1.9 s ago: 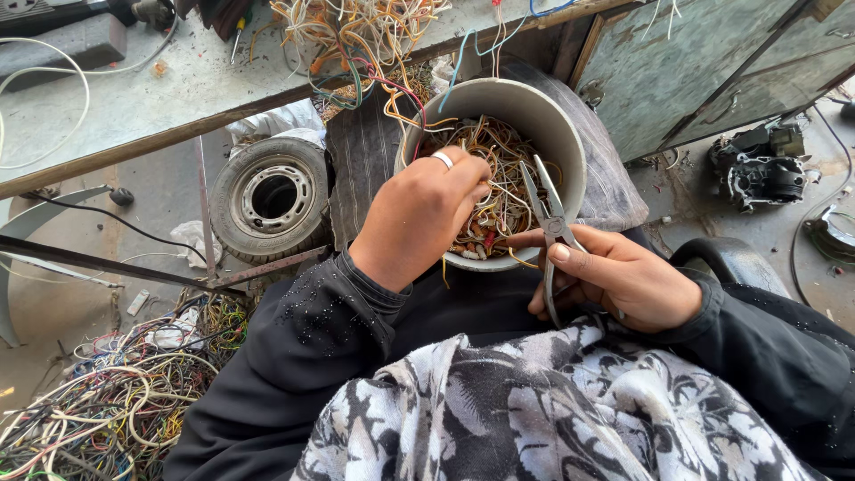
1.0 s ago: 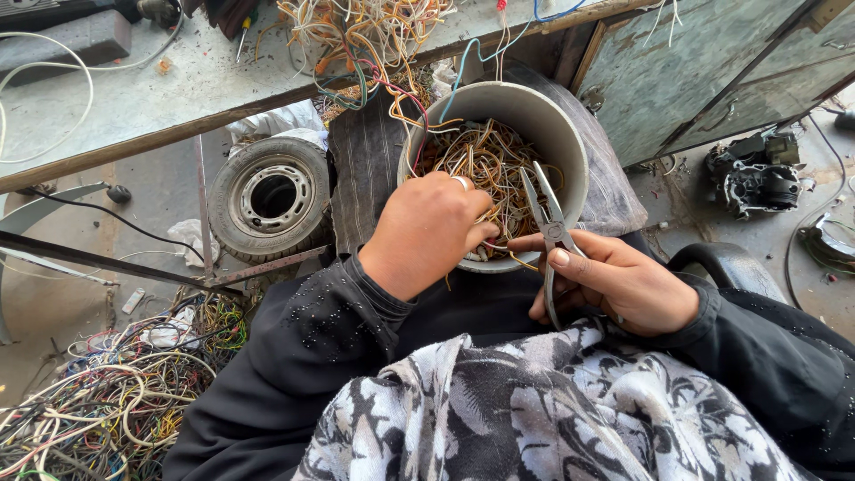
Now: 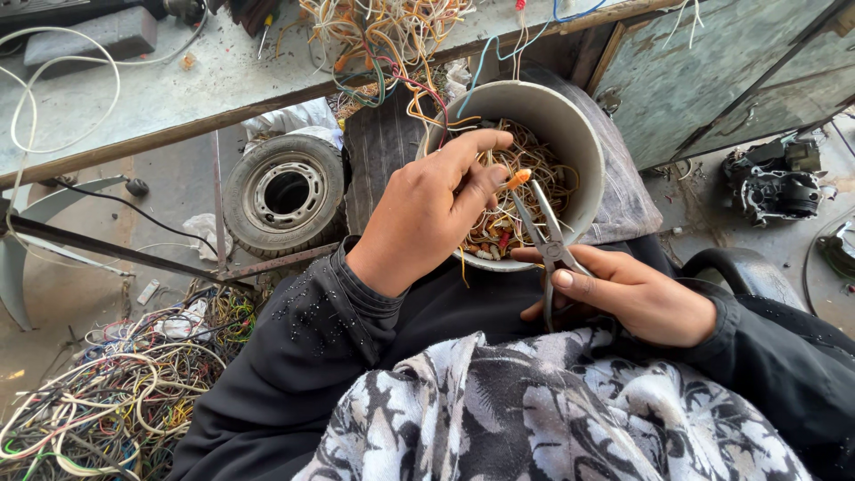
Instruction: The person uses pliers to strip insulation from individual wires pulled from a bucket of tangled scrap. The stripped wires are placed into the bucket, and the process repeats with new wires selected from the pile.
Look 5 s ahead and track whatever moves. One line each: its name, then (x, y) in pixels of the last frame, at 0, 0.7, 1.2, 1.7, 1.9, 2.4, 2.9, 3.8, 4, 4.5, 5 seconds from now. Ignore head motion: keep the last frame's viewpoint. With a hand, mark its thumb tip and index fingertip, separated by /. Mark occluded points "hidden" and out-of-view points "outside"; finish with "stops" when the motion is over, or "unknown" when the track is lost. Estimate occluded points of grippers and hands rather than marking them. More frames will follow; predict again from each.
metal needle-nose pliers: (554, 251) (546, 258) (546, 260) (551, 264) (551, 261) (556, 257) (551, 256) (551, 262) (550, 262) (542, 263) (539, 262)
short wire with orange connector: (520, 176) (518, 196) (525, 194) (511, 179) (536, 209) (550, 250) (546, 245) (550, 255) (551, 256) (539, 248) (532, 232)
left hand: (497, 174)/(502, 142) (508, 197)/(511, 187) (517, 203)/(520, 183) (499, 186)/(502, 165) (522, 220)/(530, 201) (532, 261)/(547, 246) (525, 258)/(541, 239) (530, 272)/(547, 253) (524, 276)/(547, 255) (524, 266)/(536, 245) (525, 264)/(534, 242)
right hand: (565, 274)/(521, 251) (560, 281)/(519, 264) (558, 282)/(517, 263) (564, 288)/(524, 264) (565, 285)/(526, 264) (563, 284)/(528, 275) (557, 288)/(524, 279) (543, 309)/(534, 304) (541, 310)/(535, 303) (550, 288)/(512, 280) (544, 289)/(514, 282)

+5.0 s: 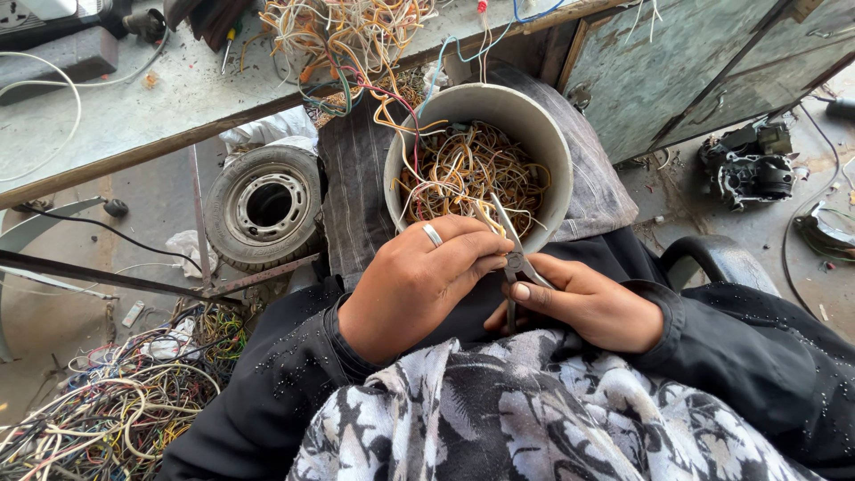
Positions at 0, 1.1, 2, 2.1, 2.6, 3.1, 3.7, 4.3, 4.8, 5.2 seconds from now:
metal needle-nose pliers: (516, 261) (497, 276) (508, 277) stops
short wire with orange connector: (501, 234) (489, 203) hidden hidden hidden hidden hidden hidden hidden hidden
clump of cut yellow and white wires: (470, 174) (470, 174) (500, 180) (490, 163) (475, 186) (487, 182) (485, 190) (488, 161) (488, 167) (460, 197)
left hand: (496, 266)/(502, 244) (481, 223)/(479, 202) (493, 151)/(492, 113) (485, 129)/(493, 88) (453, 166)/(464, 128) (463, 143)/(472, 121) (463, 172)/(466, 119) (450, 143)/(465, 111) (458, 158)/(482, 107) (364, 126)/(358, 112)
right hand: (521, 288)/(492, 282) (502, 333)/(486, 314) (515, 334)/(495, 311) stops

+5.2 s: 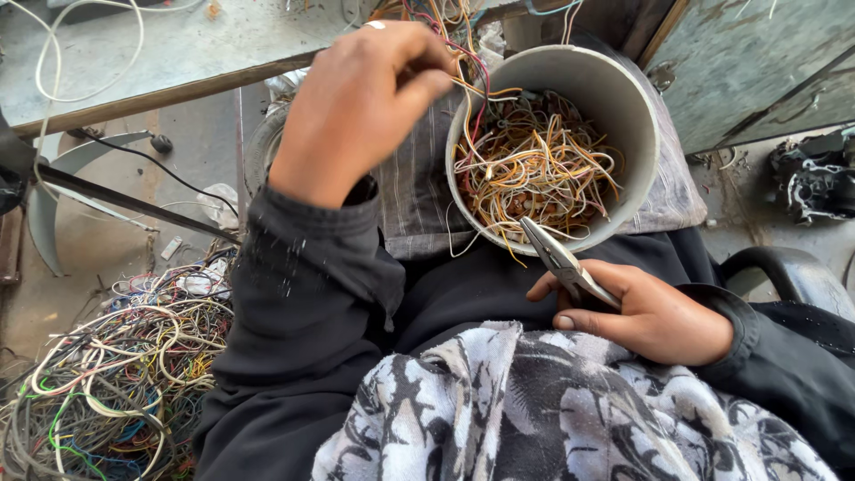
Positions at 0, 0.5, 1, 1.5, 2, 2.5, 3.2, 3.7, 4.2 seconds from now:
metal needle-nose pliers: (564, 265) (559, 263) (714, 144) (677, 167) (649, 185) (628, 199) (628, 191) hidden hidden
tangled wire harness with orange connectors: (434, 13) outside outside outside outside outside outside outside outside
left hand: (440, 81)/(434, 66) (464, 34)/(464, 49) (496, 98)/(482, 86) (603, 365)/(652, 320) (723, 99)/(724, 70) (622, 151)/(628, 130) (425, 24)/outside outside outside
right hand: (557, 325)/(540, 299) (551, 327)/(534, 299) (684, 174)/(670, 146) (625, 204)/(621, 174) (616, 204)/(622, 168) (621, 210)/(624, 169) (585, 60)/(568, 28) outside outside

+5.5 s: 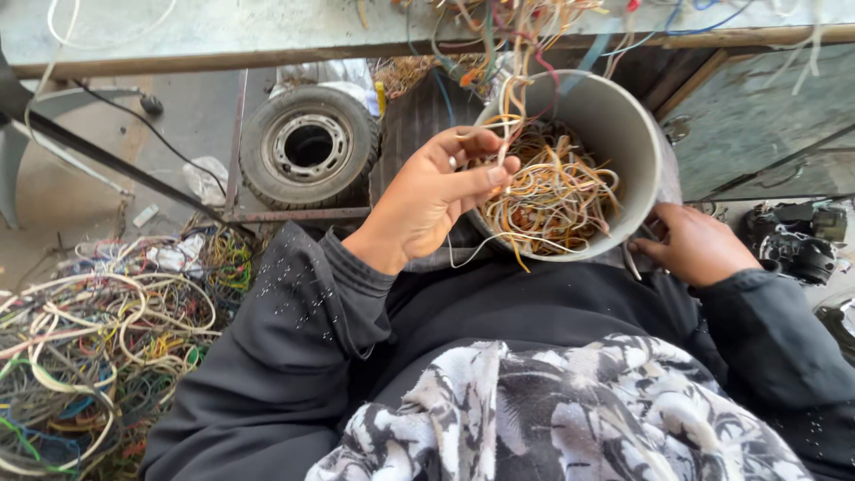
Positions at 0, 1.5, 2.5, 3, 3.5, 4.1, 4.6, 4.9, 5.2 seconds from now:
metal needle-nose pliers: (639, 247) (628, 219) (618, 232) (608, 241) (597, 223) (579, 214) (571, 191) (564, 182) (561, 184)
tangled wire harness with orange connectors: (505, 13) outside stops
small orange wire connector: hidden hidden (493, 154) (499, 149) (505, 160) (512, 159) (527, 171) (522, 164) (523, 164)
left hand: (495, 170)/(493, 144) (522, 177)/(518, 160) (509, 166)/(513, 148) (507, 158)/(502, 131) (512, 169)/(511, 151) (516, 173)/(508, 151) (525, 187)/(515, 167) (521, 183)/(510, 163) (522, 183)/(508, 170)
right hand: (642, 246)/(655, 220) (648, 258)/(619, 241) (618, 288)/(613, 266) (635, 286)/(602, 289) (611, 246)/(588, 258) (586, 232)/(593, 260) (578, 207)/(573, 242) (575, 195)/(563, 233) (569, 198)/(553, 234)

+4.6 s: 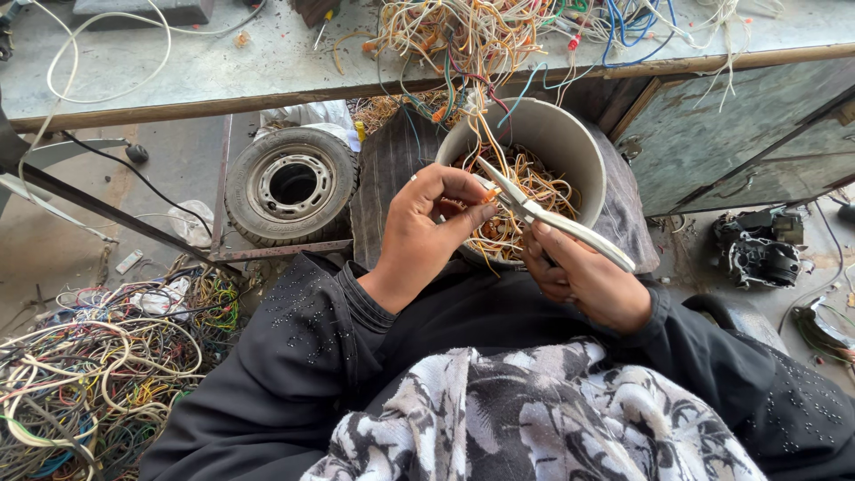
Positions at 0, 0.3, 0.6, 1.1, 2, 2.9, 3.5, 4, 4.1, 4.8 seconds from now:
metal needle-nose pliers: (530, 211) (521, 204) (519, 206) (521, 209) (511, 229) (516, 211) (518, 205) (514, 211) (514, 210) (521, 213)
left hand: (489, 210)/(478, 193) (484, 206)/(473, 189) (485, 206)/(471, 195) (492, 211)/(484, 191) (493, 222)/(489, 196) (481, 203)/(479, 180) (485, 210)/(483, 187) (497, 218)/(508, 191) (496, 221)/(511, 187) (491, 224)/(522, 189)
right hand: (539, 226)/(538, 258) (535, 215)/(527, 250) (530, 217)/(518, 251) (537, 222)/(525, 244) (534, 283)/(495, 226) (550, 236)/(520, 245) (556, 210)/(515, 246) (505, 262)/(499, 268) (505, 260)/(496, 262) (531, 251)/(525, 205)

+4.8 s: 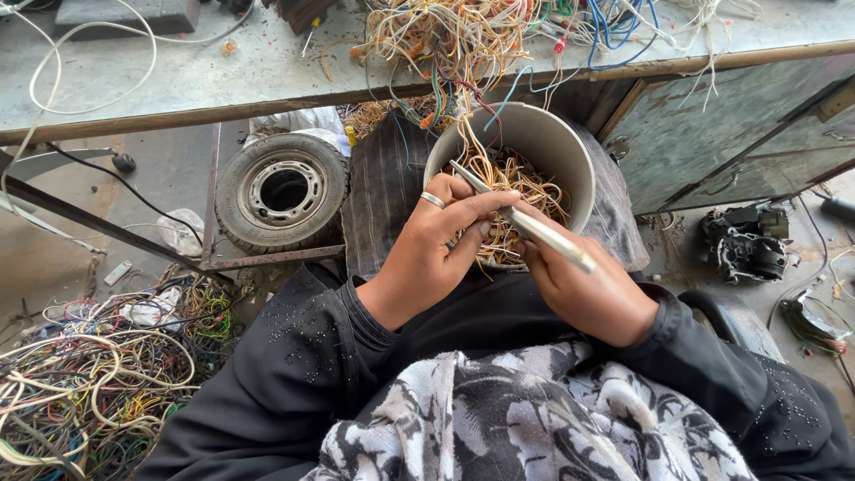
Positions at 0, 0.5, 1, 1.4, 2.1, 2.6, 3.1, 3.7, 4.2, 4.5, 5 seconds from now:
metal needle-nose pliers: (513, 216) (504, 215) (503, 216) (503, 202) (496, 206) (502, 207) (509, 218) (510, 214) (510, 214) (511, 222) (515, 206)
small orange wire connector: hidden hidden hidden (482, 196) (482, 195) (486, 201) (494, 211) (494, 201) (484, 209) (564, 144) hidden
left hand: (484, 228)/(513, 193) (477, 227)/(511, 197) (474, 223)/(503, 193) (474, 209)/(475, 194) (470, 207)/(474, 195) (475, 214)/(480, 201) (482, 219)/(486, 208) (478, 209)/(483, 201) (480, 208)/(485, 193) (549, 147)/(562, 125) (430, 112)/(427, 102)
right hand: (524, 254)/(517, 209) (586, 195)/(499, 234) (535, 245)/(489, 220) (541, 252)/(512, 227) (544, 266)/(495, 218) (533, 246)/(501, 236) (527, 245)/(498, 251) (518, 254)/(506, 247) (524, 253)/(489, 226) (519, 252)/(487, 234) (528, 242)/(494, 213)

